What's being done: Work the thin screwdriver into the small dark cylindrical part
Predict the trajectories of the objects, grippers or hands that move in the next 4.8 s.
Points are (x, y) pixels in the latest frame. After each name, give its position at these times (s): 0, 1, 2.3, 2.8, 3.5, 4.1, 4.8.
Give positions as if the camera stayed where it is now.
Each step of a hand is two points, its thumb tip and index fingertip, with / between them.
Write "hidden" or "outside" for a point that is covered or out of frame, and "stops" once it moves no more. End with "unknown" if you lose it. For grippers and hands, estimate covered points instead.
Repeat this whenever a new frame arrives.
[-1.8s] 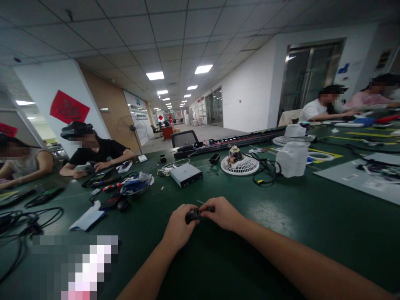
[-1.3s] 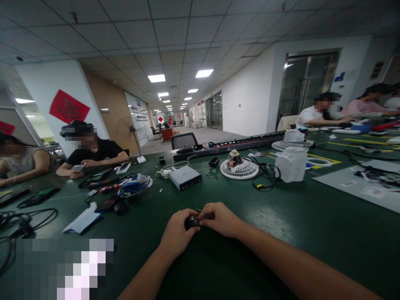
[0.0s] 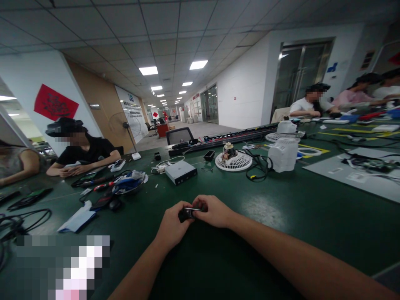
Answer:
left hand: (191, 219)/(194, 210) (188, 218)/(189, 211) (189, 219)/(190, 212) (189, 220)/(190, 212) (188, 218)/(189, 212) (181, 214)/(189, 205) (190, 218)/(190, 209)
right hand: (195, 213)/(194, 209) (202, 210)/(199, 210) (204, 212)/(199, 212) (203, 213)/(200, 212) (199, 213)/(199, 210) (199, 210)/(201, 206) (195, 212)/(193, 210)

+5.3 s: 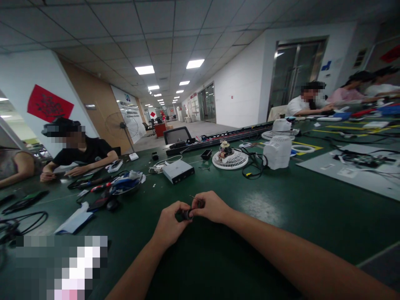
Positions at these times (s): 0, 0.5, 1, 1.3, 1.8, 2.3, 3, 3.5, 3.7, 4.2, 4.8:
right hand: (190, 215)/(193, 210) (190, 215)/(190, 209) (195, 206)/(192, 203) (196, 210)/(192, 209) (197, 211)/(194, 210) (194, 216)/(195, 211) (192, 208)/(188, 206) (192, 213)/(190, 212) (191, 216)/(192, 211) (192, 215)/(191, 210) (196, 209)/(193, 209)

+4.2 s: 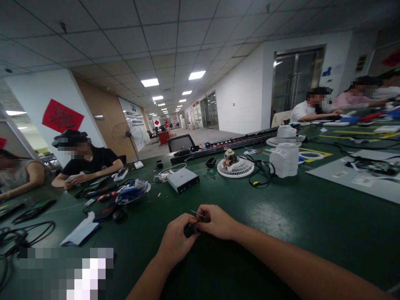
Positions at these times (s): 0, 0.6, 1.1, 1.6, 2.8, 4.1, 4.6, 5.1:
left hand: (196, 233)/(199, 228) (190, 227)/(190, 221) (191, 229)/(192, 224) (191, 229)/(192, 224) (189, 228)/(195, 220) (195, 232)/(194, 212) (196, 235)/(201, 220) (195, 231)/(199, 220)
right hand: (198, 228)/(198, 222) (203, 220)/(199, 220) (203, 221)/(199, 222) (204, 222)/(199, 223) (203, 221)/(199, 221) (200, 223)/(196, 221) (199, 226)/(200, 222) (199, 222)/(198, 221)

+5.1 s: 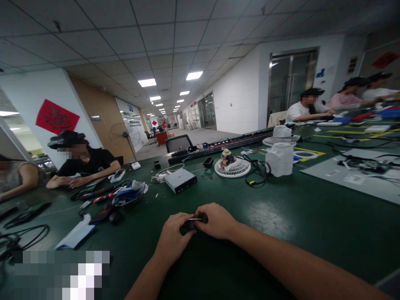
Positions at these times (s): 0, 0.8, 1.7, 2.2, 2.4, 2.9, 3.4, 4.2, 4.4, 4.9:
left hand: (193, 231)/(197, 220) (179, 226)/(185, 213) (190, 228)/(193, 217) (192, 231)/(195, 220) (193, 232)/(195, 220) (193, 234)/(198, 225) (194, 233)/(196, 225) (183, 229)/(194, 222) (184, 230)/(196, 221) (184, 226)/(188, 215)
right hand: (196, 222)/(196, 221) (197, 228)/(197, 224) (196, 221)/(191, 217) (195, 223)/(191, 220) (197, 223)/(193, 221) (197, 229)/(197, 225) (195, 227)/(195, 221) (195, 231)/(196, 221) (195, 236)/(195, 224) (203, 226)/(199, 224)

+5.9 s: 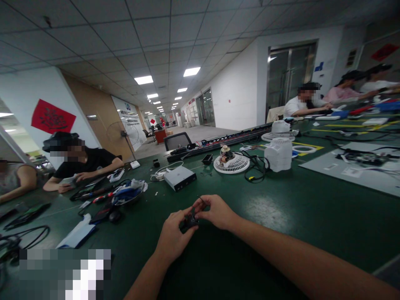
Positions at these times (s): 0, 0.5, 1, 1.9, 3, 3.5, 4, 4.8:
thin screwdriver: (204, 206) (205, 205) (205, 206) (198, 213) (202, 216) (202, 214) (200, 215) (202, 212)
small round metal cap: (196, 217) (196, 219) (196, 220) hidden hidden (203, 233) (200, 228) (195, 220)
left hand: (194, 228)/(194, 208) (194, 228)/(196, 215) (194, 229)/(195, 215) (186, 223)/(187, 215) (190, 228)/(194, 218) (188, 225)/(192, 215) (188, 223)/(188, 213) (197, 230)/(198, 217)
right hand: (195, 218)/(194, 210) (196, 219)/(196, 217) (196, 219)/(197, 217) (200, 215)/(195, 215) (201, 219)/(198, 220) (201, 220)/(205, 219) (198, 219)/(195, 219) (196, 219)/(198, 218)

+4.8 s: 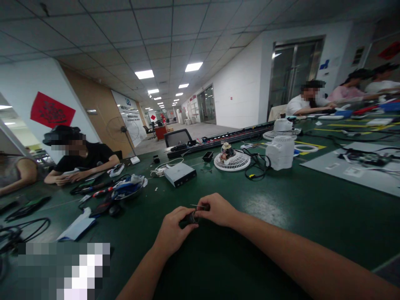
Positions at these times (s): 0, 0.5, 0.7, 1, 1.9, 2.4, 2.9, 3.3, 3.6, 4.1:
small dark cylindrical part: (188, 219) (189, 221) (186, 217) (182, 216) (185, 218) (185, 218) (185, 217) (184, 218) (185, 217) (181, 215)
left hand: (197, 225)/(198, 213) (195, 228)/(197, 217) (189, 222)/(190, 213) (185, 220)/(186, 211) (187, 222)/(191, 214) (188, 222)/(191, 212) (189, 222)/(193, 210) (187, 221)/(191, 212) (187, 220)/(191, 212) (184, 218)/(185, 209)

